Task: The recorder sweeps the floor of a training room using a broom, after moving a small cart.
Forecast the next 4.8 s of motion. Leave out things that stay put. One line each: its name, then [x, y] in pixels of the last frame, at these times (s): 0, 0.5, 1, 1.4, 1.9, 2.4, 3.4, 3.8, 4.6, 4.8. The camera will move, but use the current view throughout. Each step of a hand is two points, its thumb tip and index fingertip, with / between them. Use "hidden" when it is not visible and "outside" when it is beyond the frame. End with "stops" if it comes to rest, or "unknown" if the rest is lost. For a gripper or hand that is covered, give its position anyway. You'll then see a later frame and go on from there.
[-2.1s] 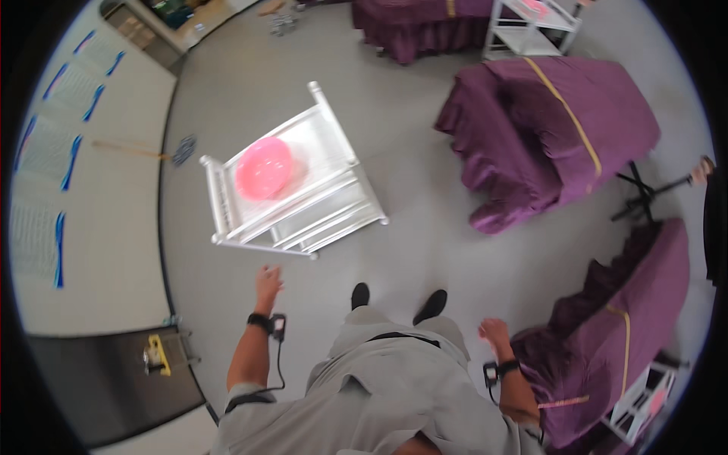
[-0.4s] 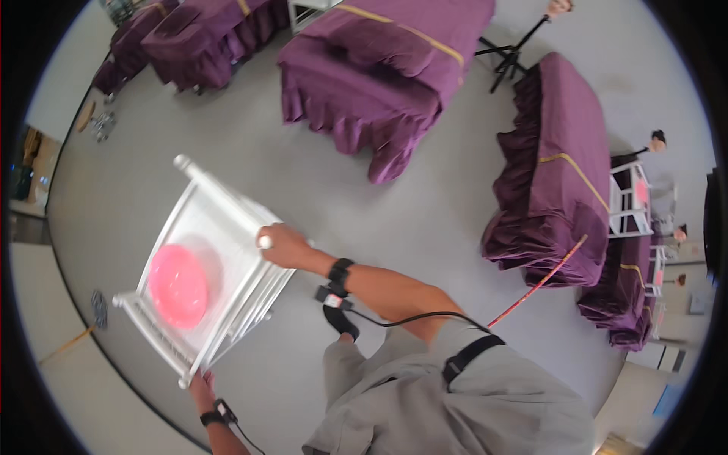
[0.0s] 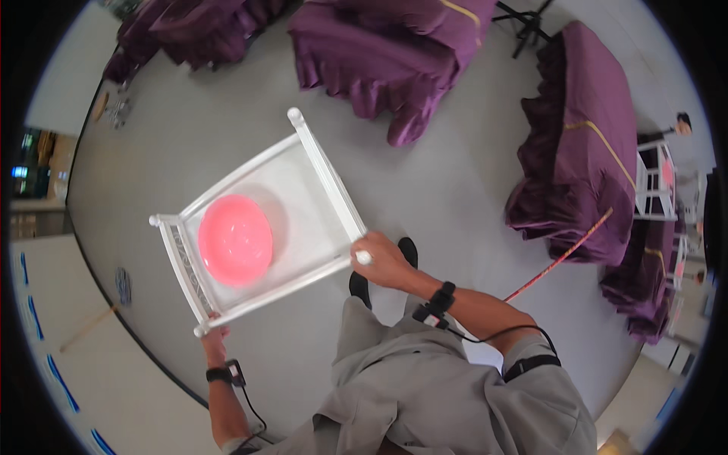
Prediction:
white cart with pink basin: [262, 227] [334, 217] [373, 208] [408, 191] [446, 194] [469, 176] [513, 117] [514, 61] [543, 15] [553, 10]
left hand: [215, 314]/[215, 312] [242, 287]/[240, 284] [269, 289]/[264, 277] [315, 297]/[310, 280] [354, 292]/[356, 264] [380, 135]/[372, 118] [449, 129]/[440, 129] [449, 69]/[438, 70] [499, 6]/[490, 6] outside
right hand: [356, 259]/[356, 252] [436, 295]/[439, 275] [491, 280]/[519, 254] [490, 294]/[528, 278] [364, 302]/[384, 277] [427, 280]/[432, 269] [540, 199]/[541, 197] [544, 146]/[545, 145] [574, 71]/[575, 69] [584, 59]/[585, 57]

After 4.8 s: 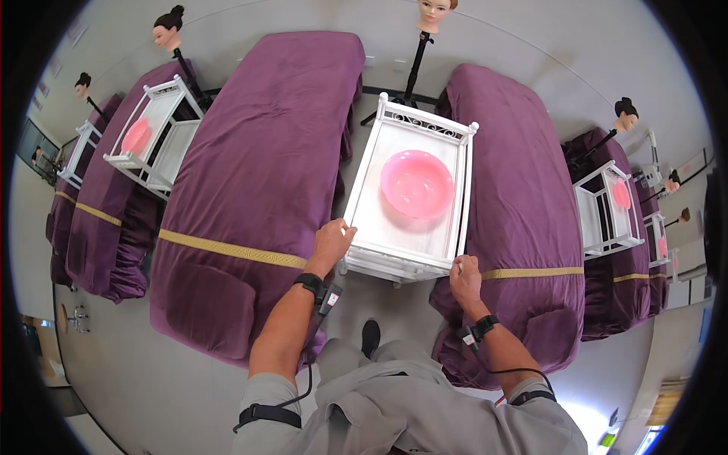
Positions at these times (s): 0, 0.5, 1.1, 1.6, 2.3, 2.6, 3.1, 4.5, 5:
white cart with pink basin: [411, 196] [426, 164] [432, 144] [433, 142] [430, 140] [431, 148] [424, 155] [430, 171] [430, 171]
left hand: [355, 226]/[345, 229] [381, 200]/[372, 204] [397, 175]/[389, 177] [394, 163]/[385, 168] [389, 161]/[380, 166] [387, 159]/[379, 164] [383, 152]/[376, 157] [355, 274]/[353, 269] [369, 306]/[362, 303]
right hand: [457, 262]/[457, 259] [478, 223]/[479, 220] [491, 187]/[490, 184] [479, 181]/[479, 178] [472, 200]/[485, 189] [449, 337]/[451, 338] [435, 393]/[432, 393] [590, 424]/[617, 384] outside/[602, 439]

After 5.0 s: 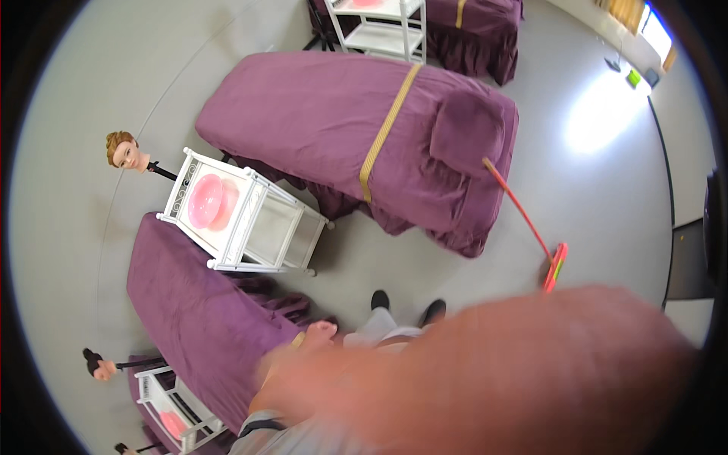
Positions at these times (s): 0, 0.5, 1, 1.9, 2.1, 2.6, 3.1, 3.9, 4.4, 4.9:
red broom: [533, 227] [533, 227] [533, 227] [536, 228] [535, 228] [547, 239] [567, 259] [546, 311] [559, 278] [563, 296]
left hand: [336, 324]/[334, 326] [337, 320]/[337, 323] [405, 251]/[401, 252] [475, 178]/[471, 170] [473, 184]/[469, 176] [488, 203]/[481, 197] [548, 250]/[538, 246] [535, 352]/[530, 352] [554, 304]/[549, 308] [555, 311]/[549, 314]
right hand: [413, 412]/[364, 360] [503, 345]/[503, 352] [512, 363]/[509, 363] [585, 321]/[578, 322] [657, 254]/[649, 264] [678, 268]/[677, 273] [676, 336]/[673, 331] [529, 377]/[532, 374] [567, 354]/[571, 345] [569, 366]/[570, 357]

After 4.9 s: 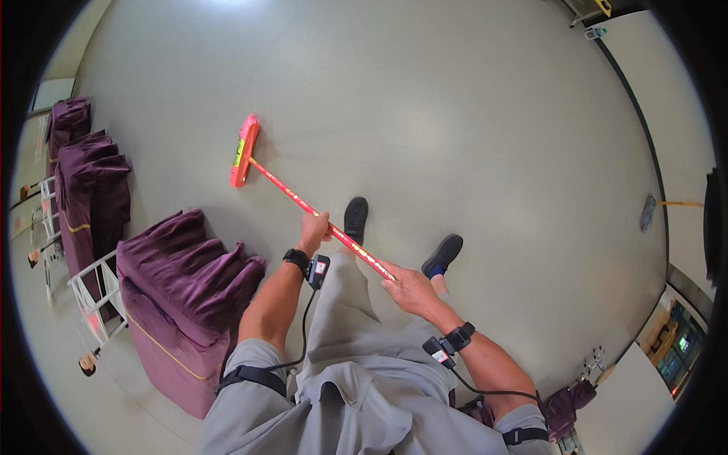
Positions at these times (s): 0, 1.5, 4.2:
red broom: [303, 205] [520, 267] [600, 169]
left hand: [329, 210]/[331, 222] [532, 312]/[525, 316] [597, 208]/[598, 207]
right hand: [390, 281]/[382, 261] [542, 395]/[547, 379] [627, 280]/[630, 265]

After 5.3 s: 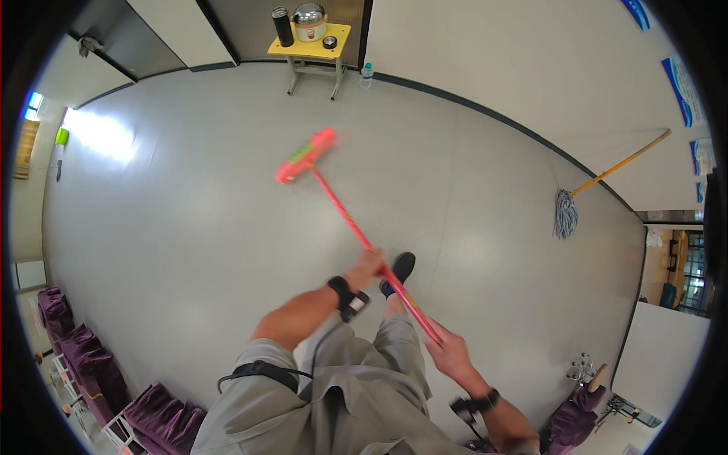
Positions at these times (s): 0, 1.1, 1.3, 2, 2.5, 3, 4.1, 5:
red broom: [354, 227] [482, 174] [467, 150] [496, 134] [469, 111] [466, 97] [467, 82] [544, 104]
black steel thermos: [282, 27] [282, 27] [282, 27] [282, 27] [282, 27] [301, 26] outside hidden
left hand: [397, 260]/[394, 262] [504, 213]/[502, 221] [489, 181]/[489, 192] [415, 127]/[413, 138] [318, 71]/[299, 76] [310, 45]/[296, 37] outside unknown
right hand: [434, 338]/[436, 317] [541, 281]/[541, 266] [535, 231]/[533, 218] [570, 174]/[569, 167] [582, 128]/[583, 134] [570, 71]/[571, 77] [558, 83]/[561, 83] [558, 94]/[561, 96]

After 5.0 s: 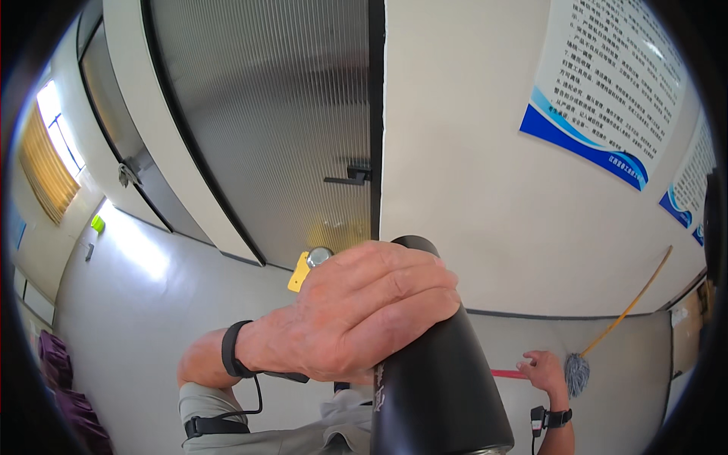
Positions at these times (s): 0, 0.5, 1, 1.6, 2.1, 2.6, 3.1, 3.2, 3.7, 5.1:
black steel thermos: [435, 358] [457, 320] [456, 295] [487, 319] [497, 339] [511, 360] [519, 382] [520, 386] [527, 408] [536, 428]
left hand: [425, 315]/[440, 291] [444, 251]/[459, 205] [442, 211]/[457, 154] [461, 202]/[504, 122] [470, 210]/[527, 118] [489, 224]/[558, 117] unknown

